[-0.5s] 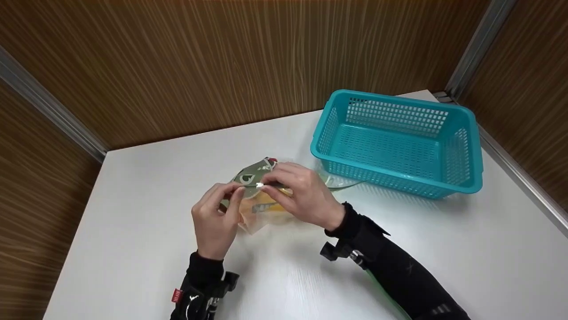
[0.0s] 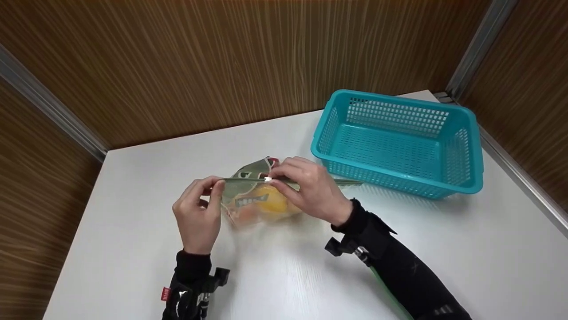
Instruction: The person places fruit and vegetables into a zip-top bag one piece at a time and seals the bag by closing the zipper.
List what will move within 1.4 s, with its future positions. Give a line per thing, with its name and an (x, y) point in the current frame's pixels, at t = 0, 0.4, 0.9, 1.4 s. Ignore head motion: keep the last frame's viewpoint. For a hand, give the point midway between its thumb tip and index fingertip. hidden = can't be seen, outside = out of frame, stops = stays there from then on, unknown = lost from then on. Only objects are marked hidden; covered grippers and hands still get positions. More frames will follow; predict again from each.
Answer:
white zipper slider: (268, 180) (275, 173) (285, 168) hidden
left hand: (229, 180) (215, 177) (199, 175) unknown
right hand: (274, 179) (282, 173) (292, 167) unknown

